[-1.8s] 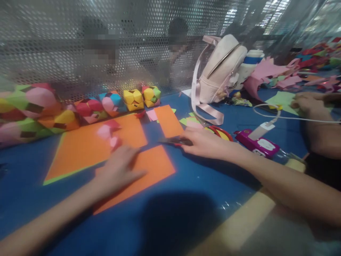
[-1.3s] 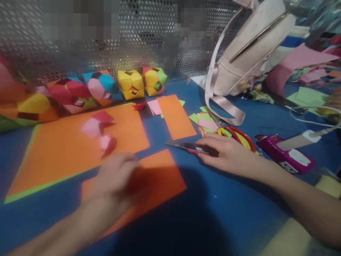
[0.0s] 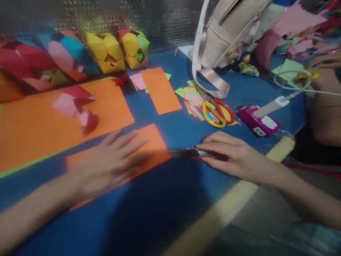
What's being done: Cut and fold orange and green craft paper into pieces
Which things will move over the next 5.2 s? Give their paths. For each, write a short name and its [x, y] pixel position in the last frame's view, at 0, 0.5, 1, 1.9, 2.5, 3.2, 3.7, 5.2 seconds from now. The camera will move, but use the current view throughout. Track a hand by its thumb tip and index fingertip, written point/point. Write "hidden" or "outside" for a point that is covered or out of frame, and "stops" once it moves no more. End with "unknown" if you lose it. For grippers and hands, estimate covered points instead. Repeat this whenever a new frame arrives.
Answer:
red and black craft knife: [196, 153] [198, 157] [199, 162] [195, 171] [189, 174] [183, 178] [179, 181] [168, 187]
right hand: [205, 157]/[193, 152] [205, 162]/[194, 156] [206, 167]/[195, 160] [201, 178]/[194, 169] [197, 184]/[190, 172] [193, 187]/[183, 177] [189, 189]/[180, 179] [176, 193]/[169, 184]

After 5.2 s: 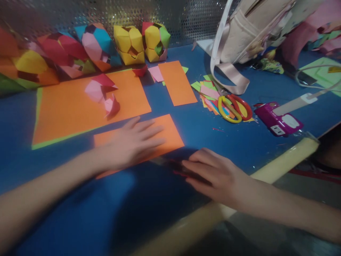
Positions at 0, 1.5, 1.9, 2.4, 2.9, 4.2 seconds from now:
red and black craft knife: [180, 169] [171, 172] [168, 172] [164, 173] [157, 177] [147, 181]
left hand: [150, 148]/[161, 143] [156, 151]/[163, 143] [156, 151]/[163, 142] [156, 150]/[164, 143] [156, 151]/[163, 143] [157, 153]/[160, 143]
right hand: [188, 175]/[181, 167] [179, 177]/[175, 173] [176, 178]/[173, 177] [173, 177]/[172, 179] [166, 180]/[165, 180] [155, 185]/[158, 190]

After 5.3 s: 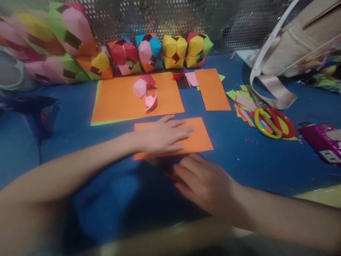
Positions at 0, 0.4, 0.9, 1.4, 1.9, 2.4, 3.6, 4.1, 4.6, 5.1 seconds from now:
red and black craft knife: [170, 171] [169, 171] [165, 172] [158, 168] [252, 89] [248, 108] stops
orange paper sheet: [172, 138] [173, 138] [173, 138] [169, 138] [167, 138] [169, 138] [169, 138] [168, 136] [176, 120] [171, 106]
left hand: [183, 149]/[186, 140] [184, 149]/[187, 141] [184, 150]/[188, 142] [182, 149]/[185, 140] [181, 146]/[181, 139] [180, 145]/[183, 137] [176, 138]/[181, 124] [176, 147]/[186, 131] [170, 112]/[171, 122] [163, 103]/[165, 110]
right hand: [175, 176]/[177, 180] [175, 177]/[177, 181] [170, 178]/[174, 182] [173, 176]/[171, 174] [244, 98]/[244, 96] [203, 124]/[200, 116] [191, 139]/[185, 114] [196, 147]/[187, 131] [212, 103]/[209, 122] [203, 154]/[189, 121]

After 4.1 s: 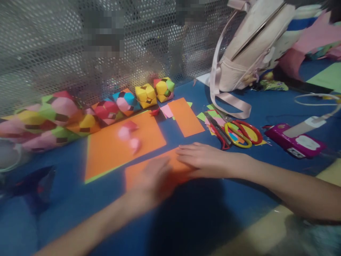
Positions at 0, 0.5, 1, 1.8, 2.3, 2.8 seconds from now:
orange paper sheet: [159, 174] [158, 164] [151, 154] [147, 150] [145, 152] [166, 162]
orange paper piece: hidden [170, 177] [166, 176] [174, 156] [179, 134] [183, 129]
left hand: [169, 184]/[172, 167] [152, 159]/[155, 167] [143, 155]/[147, 159] [135, 154]/[139, 159] [135, 156]/[138, 161] [169, 188]/[173, 186]
right hand: [187, 177]/[176, 162] [185, 139]/[190, 152] [194, 184]/[174, 153] [201, 133]/[194, 138] [202, 123]/[194, 126] [181, 156]/[175, 155]

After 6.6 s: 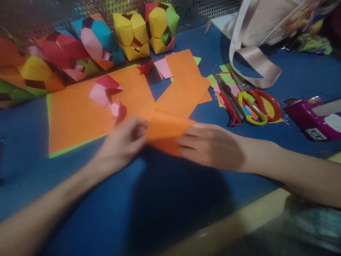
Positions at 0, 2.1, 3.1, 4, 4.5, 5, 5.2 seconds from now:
orange paper sheet: [167, 133] [170, 132] [162, 139] [163, 137] stops
left hand: [148, 137]/[148, 130] [164, 153]/[164, 151] [177, 168]/[172, 144] stops
right hand: [181, 149]/[184, 153] [183, 153]/[187, 157] [176, 133]/[161, 122] [166, 139]/[152, 130] [163, 141]/[153, 121] [159, 144]/[154, 117] [161, 138]/[156, 114]

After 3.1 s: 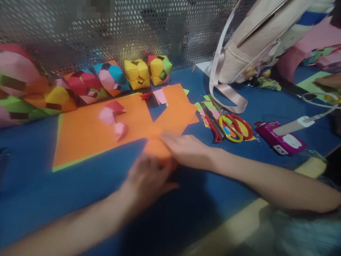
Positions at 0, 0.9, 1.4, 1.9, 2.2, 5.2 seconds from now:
right hand: [171, 149]/[158, 139] [162, 154]/[150, 146] [160, 156]/[152, 138] [157, 158]/[153, 135] [158, 153]/[155, 132] unknown

